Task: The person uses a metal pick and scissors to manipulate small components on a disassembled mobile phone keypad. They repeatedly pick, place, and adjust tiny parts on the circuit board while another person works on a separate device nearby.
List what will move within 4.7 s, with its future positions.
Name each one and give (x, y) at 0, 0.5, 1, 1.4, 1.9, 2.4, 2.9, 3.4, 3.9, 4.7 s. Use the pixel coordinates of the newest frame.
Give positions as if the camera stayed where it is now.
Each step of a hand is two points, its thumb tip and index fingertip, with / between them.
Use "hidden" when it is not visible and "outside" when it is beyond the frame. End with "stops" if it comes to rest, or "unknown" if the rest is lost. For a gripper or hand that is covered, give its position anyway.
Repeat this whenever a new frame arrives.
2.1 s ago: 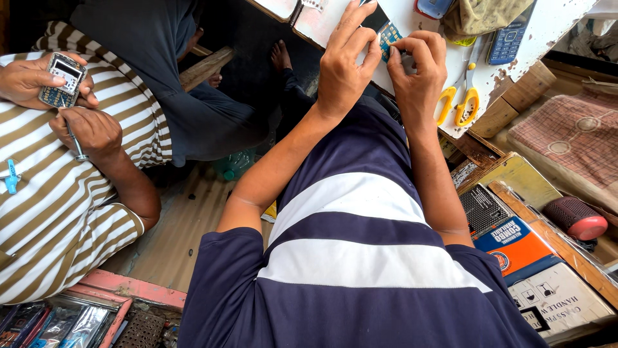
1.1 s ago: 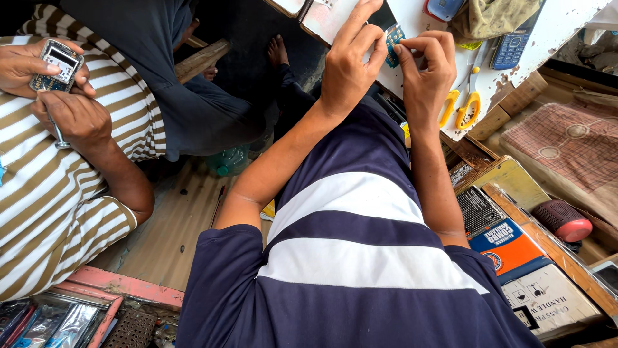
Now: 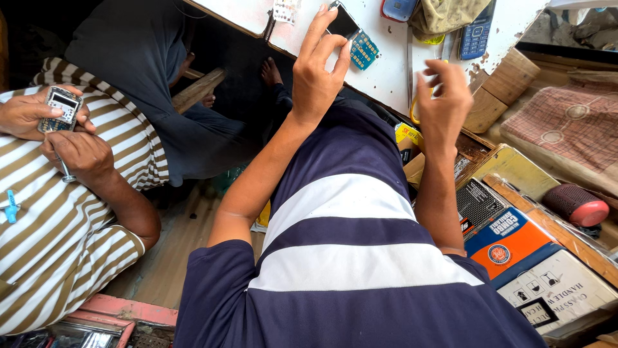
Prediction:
metal tweezers: (409, 70) (432, 78) (402, 75) (402, 75) (399, 75) (399, 76) (399, 77) (393, 50) stops
left hand: (347, 44)/(345, 46) (348, 44)/(345, 47) (348, 44)/(344, 47) (348, 45)/(344, 46) (349, 45)/(345, 48) (350, 46)/(345, 48) (352, 48)/(347, 48) (354, 74)/(358, 25) (346, 33)/(358, 30) (346, 42)/(352, 34)
right hand: (418, 76)/(426, 63) (415, 79)/(425, 71) (385, 71)/(396, 67) (385, 70)/(395, 66) (384, 71)/(393, 66) (385, 70)/(394, 67) (385, 70)/(395, 66) (387, 77)/(389, 42) (372, 70)/(367, 49) (374, 79)/(354, 59)

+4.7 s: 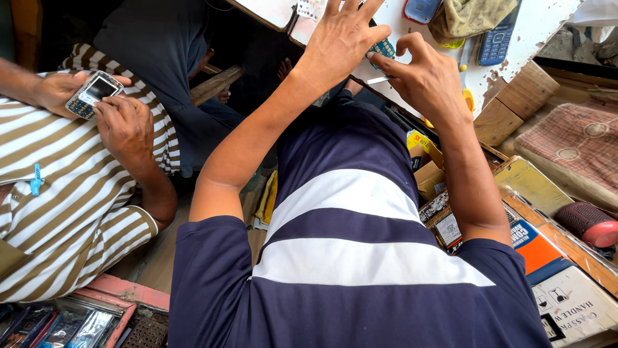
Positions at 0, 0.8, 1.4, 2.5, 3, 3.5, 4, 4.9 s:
blue phone circuit board with screen: (375, 42) (369, 45) (361, 26) stops
white keypad dome sticker sheet: (310, 8) (310, 8) (297, 1) (361, 66) (359, 83) (367, 86) (296, 8) (298, 15)
left hand: (365, 43)/(372, 35) (363, 40)/(374, 34) (305, 16)/outside (339, 67)/(345, 56) (353, 80)/(357, 70) (361, 86)/(365, 76) (289, 4)/outside (380, 68)/(376, 42)
right hand: (391, 80)/(372, 59) (386, 76)/(384, 55) (408, 68)/(414, 42) (375, 67)/(393, 51) (368, 82)/(380, 75) (371, 87)/(379, 80) (394, 63)/(396, 61) (394, 60)/(395, 57)

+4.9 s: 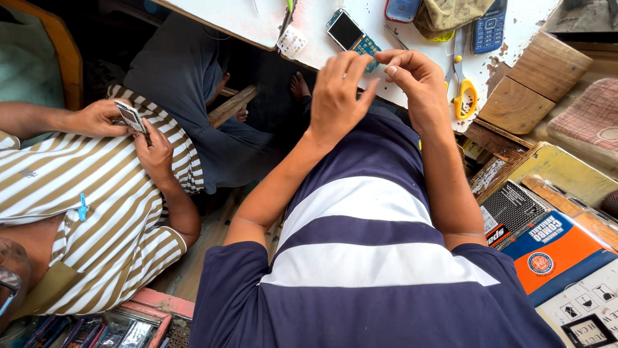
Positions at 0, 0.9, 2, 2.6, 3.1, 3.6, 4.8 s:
metal tweezers: (404, 44) (404, 44) (404, 44) (394, 56) (411, 69) (402, 71) (400, 69)
left hand: (375, 81)/(367, 59) (361, 61)/(355, 63) (363, 57)/(354, 60) stops
right hand: (389, 71)/(389, 69) (386, 73)/(389, 69) (375, 46)/(379, 43) (423, 67)/(420, 50) (402, 62)/(408, 54) (388, 62)/(393, 56) (389, 59)/(392, 53)

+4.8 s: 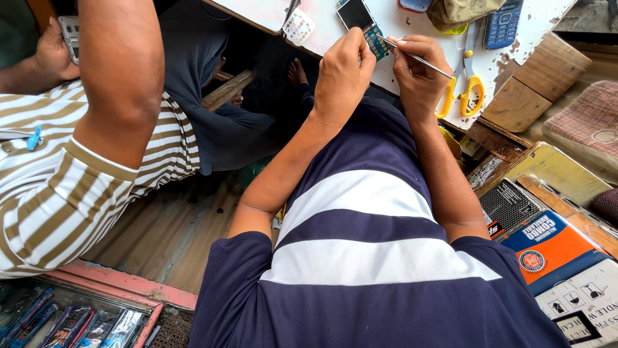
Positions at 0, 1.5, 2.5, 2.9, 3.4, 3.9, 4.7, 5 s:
metal tweezers: (417, 58) (426, 59) (400, 46) (400, 45) (397, 46) (418, 46) (418, 52) (423, 50)
white keypad dome sticker sheet: (298, 27) (298, 27) (298, 27) (298, 27) (298, 27) (298, 27) (290, 28) (319, 37)
left hand: (369, 45)/(359, 54) (373, 51)/(366, 52) (367, 66)/(367, 47) (365, 75)/(367, 50) (356, 61)/(346, 55) (354, 60)/(345, 53) (294, 36)/(284, 24) (312, 44)/(312, 26)
right hand: (396, 51)/(400, 45) (405, 51)/(413, 43) (390, 63)/(392, 60) (387, 62)/(392, 56) (382, 63)/(386, 58) (395, 53)/(399, 57) (424, 80)/(407, 79) (428, 82)/(408, 82)

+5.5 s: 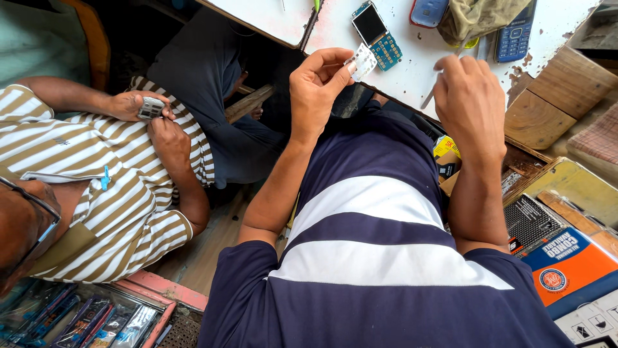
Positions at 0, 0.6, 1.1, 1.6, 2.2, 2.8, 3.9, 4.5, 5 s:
metal tweezers: (442, 73) (456, 47) stops
white keypad dome sticker sheet: (361, 63) (374, 88) (376, 88) (378, 90) (384, 80) (333, 36) (326, 29) stops
left hand: (352, 68)/(351, 53) (368, 84)/(364, 72) (372, 89)/(367, 77) (375, 89)/(367, 78) (372, 86)/(370, 77) (323, 35)/(322, 19) (383, 46)/(373, 44) stops
right hand: (444, 77)/(442, 73) (381, 82)/(386, 73) (385, 92)/(386, 83) (385, 90)/(390, 80) (400, 79)/(403, 73) (410, 77)/(409, 77) (393, 75)/(396, 71) (395, 66)/(399, 61) (392, 59)/(397, 53)

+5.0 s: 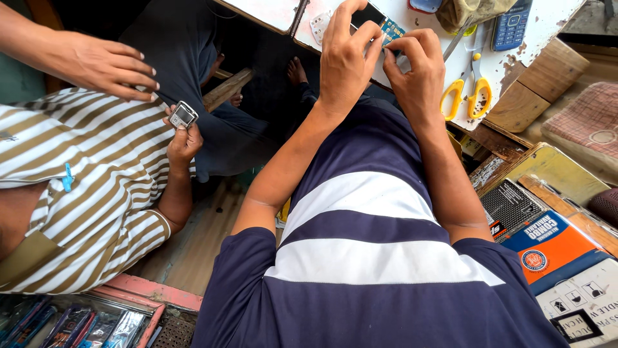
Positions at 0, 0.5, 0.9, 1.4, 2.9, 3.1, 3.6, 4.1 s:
left hand: (381, 38)/(373, 38) (381, 37)/(373, 38) (380, 36)/(372, 35) (381, 35)/(373, 36) (368, 54)/(379, 46) (374, 52)/(382, 45) (369, 32)/(388, 14) (363, 28)/(390, 10)
right hand: (388, 52)/(393, 47) (388, 49)/(399, 45) (389, 46)/(400, 46) (391, 46)/(402, 45) (400, 50)/(404, 42) (401, 59)/(406, 40) (396, 56)/(390, 45) (392, 55)/(395, 42)

